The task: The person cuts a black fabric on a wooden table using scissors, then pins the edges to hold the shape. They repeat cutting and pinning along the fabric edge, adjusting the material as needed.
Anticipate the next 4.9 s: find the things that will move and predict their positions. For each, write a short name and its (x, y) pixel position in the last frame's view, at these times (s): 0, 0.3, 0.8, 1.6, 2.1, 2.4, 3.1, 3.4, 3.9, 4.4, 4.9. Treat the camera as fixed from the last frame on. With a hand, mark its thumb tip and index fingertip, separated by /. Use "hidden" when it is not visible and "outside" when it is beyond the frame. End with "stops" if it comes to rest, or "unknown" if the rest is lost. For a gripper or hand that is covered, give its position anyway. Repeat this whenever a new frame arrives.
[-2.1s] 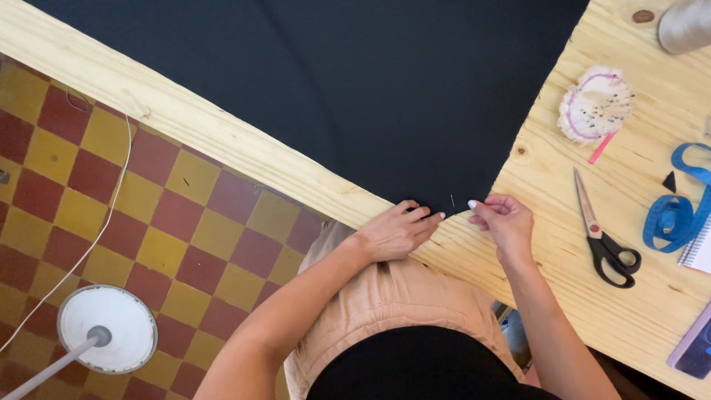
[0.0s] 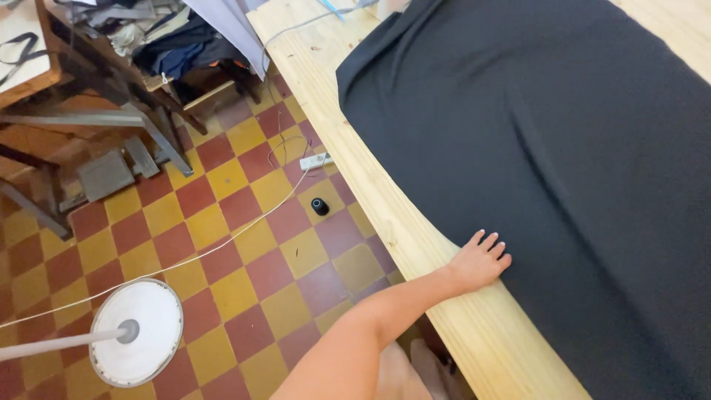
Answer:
black fabric: (555, 167) (541, 176) (530, 180) (513, 187) (520, 186) (534, 207) (492, 234) (489, 238) (488, 249) (536, 197) (545, 208)
left hand: (506, 268)/(512, 262) (567, 337)/(578, 335) (523, 251)/(534, 249) (366, 166)/(364, 163) (386, 191)/(391, 185) (439, 259)/(448, 252) (439, 254)/(445, 259) (445, 261)/(441, 262) (446, 264)/(447, 266) (443, 273)/(440, 270) (441, 272)/(437, 265)

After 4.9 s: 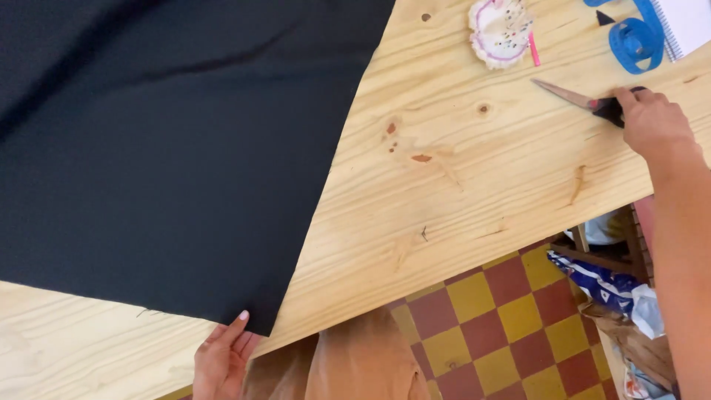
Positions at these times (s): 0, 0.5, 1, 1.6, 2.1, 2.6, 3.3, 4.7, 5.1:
black fabric: (178, 150) (127, 152) (86, 154) (96, 158) (98, 164) (100, 172) (102, 174) (220, 257) (230, 274)
black-handled scissors: (600, 107) (536, 227) outside outside (239, 390) (228, 394) (240, 394) (365, 281) (365, 281)
left hand: (246, 311)/(236, 314) (257, 312)/(232, 322) (264, 316)/(262, 314) (268, 324)/(261, 326) (271, 321)/(266, 323) (274, 321)/(272, 321) (280, 322)/(278, 320) (249, 320)/(255, 322) (259, 323)/(255, 324)
right hand: (638, 114)/(626, 84) (518, 250)/(525, 243) outside outside/(230, 398) outside/(231, 395) outside/(224, 399) outside (337, 294)/(339, 291) (300, 349)/(302, 349)

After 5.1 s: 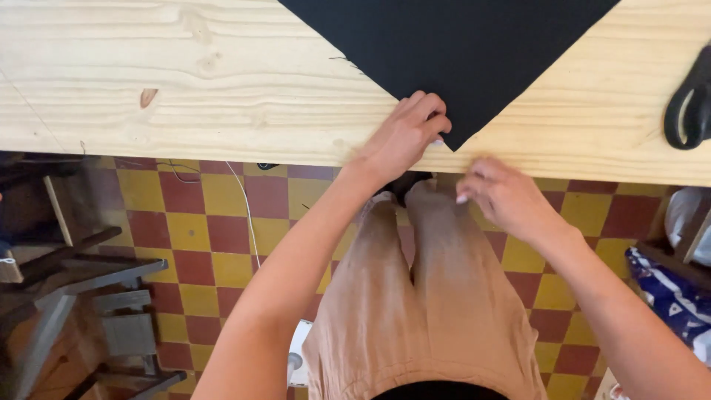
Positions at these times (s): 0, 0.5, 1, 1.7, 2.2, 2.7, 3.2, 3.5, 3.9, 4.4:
black fabric: (450, 56) (474, 26) (474, 44) (474, 53) (475, 54) (476, 60) (479, 57) (476, 59) (478, 60) (478, 45)
left hand: (446, 133)/(443, 132) (444, 101)/(445, 99) (473, 149)/(472, 128) (469, 153)/(463, 123) (468, 154)/(462, 122) (475, 161)/(463, 123) (475, 160)/(466, 120) (476, 162)/(469, 121) (478, 163)/(470, 118) (478, 156)/(472, 110)
right hand: (468, 183)/(467, 185) (487, 107)/(493, 103) (484, 114)/(490, 115) (481, 115)/(490, 116) (484, 113)/(494, 113) (490, 116)/(496, 116) (487, 116)/(493, 112) (490, 115)/(495, 116) (494, 114)/(497, 118) (485, 116)/(500, 103)

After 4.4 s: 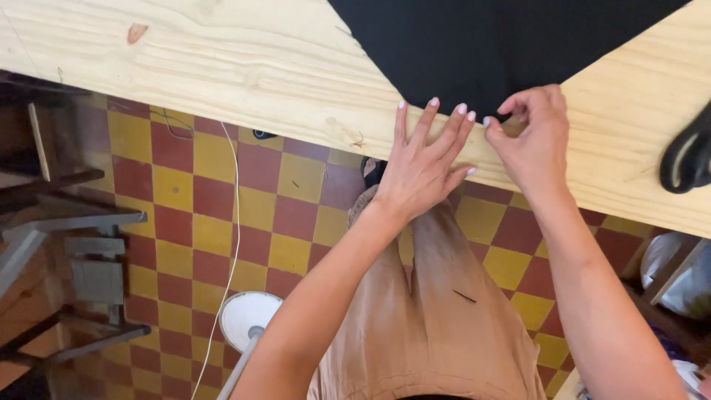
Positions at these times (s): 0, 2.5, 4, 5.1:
black fabric: (494, 47) outside outside outside
sewing pin: hidden hidden (460, 128) (460, 145)
left hand: (473, 163)/(476, 115) (439, 158)/(482, 128) (434, 116)/(483, 114) (438, 116)/(488, 125)
right hand: (488, 124)/(505, 113) outside (457, 144)/(462, 135) (464, 152)/(466, 147)

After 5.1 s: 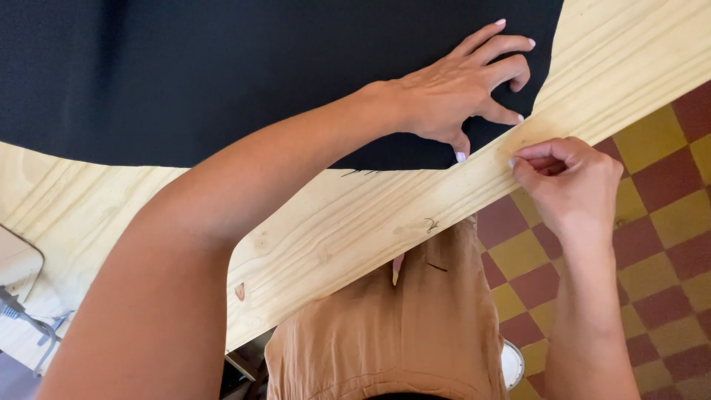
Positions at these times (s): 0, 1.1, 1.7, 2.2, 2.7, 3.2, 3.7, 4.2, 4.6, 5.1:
sewing pin: (510, 159) (495, 142) (498, 151) (508, 149) (504, 138) stops
left hand: (466, 155)/(518, 123) (479, 132)/(467, 142) (475, 147)/(506, 124) (480, 147)/(504, 125) (479, 148)/(498, 125) (482, 151)/(506, 127) (479, 148)/(504, 128) (479, 151)/(507, 124) stops
right hand: (520, 161)/(518, 156) (507, 157)/(504, 151) (509, 155)/(502, 149) (520, 154)/(512, 146) (508, 143)/(507, 134) (511, 141)/(507, 138) (511, 139)/(505, 134) (526, 146)/(516, 146) (520, 142)/(508, 137) (509, 141)/(503, 132)

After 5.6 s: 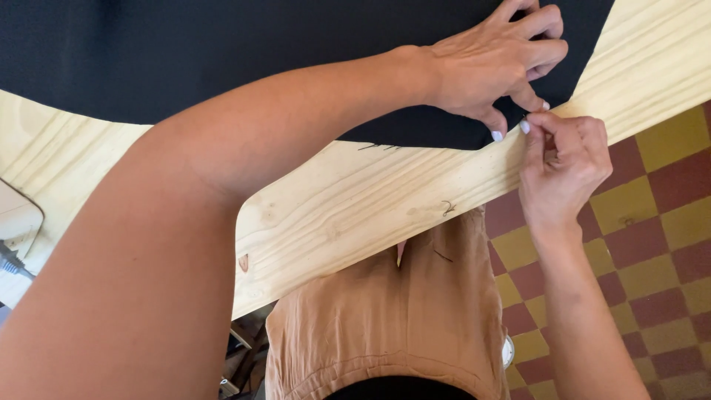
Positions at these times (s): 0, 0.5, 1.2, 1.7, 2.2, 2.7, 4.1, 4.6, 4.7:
black fabric: (272, 44) (290, 67) (466, 18) (520, 19) (524, 3) outside outside outside outside
left hand: (505, 141)/(534, 112) (517, 69)/(531, 50) (532, 123)/(514, 127) (536, 116)/(529, 122) (557, 110)/(549, 135) (546, 119)/(528, 113) (558, 123)/(547, 156) (553, 123)/(538, 131) (548, 122)/(537, 143)
right hand: (538, 120)/(534, 113) (556, 111)/(531, 105) (544, 116)/(543, 115) (586, 98)/(585, 97) (555, 86)/(535, 75) (537, 84)/(522, 81) (546, 83)/(532, 67) outside outside

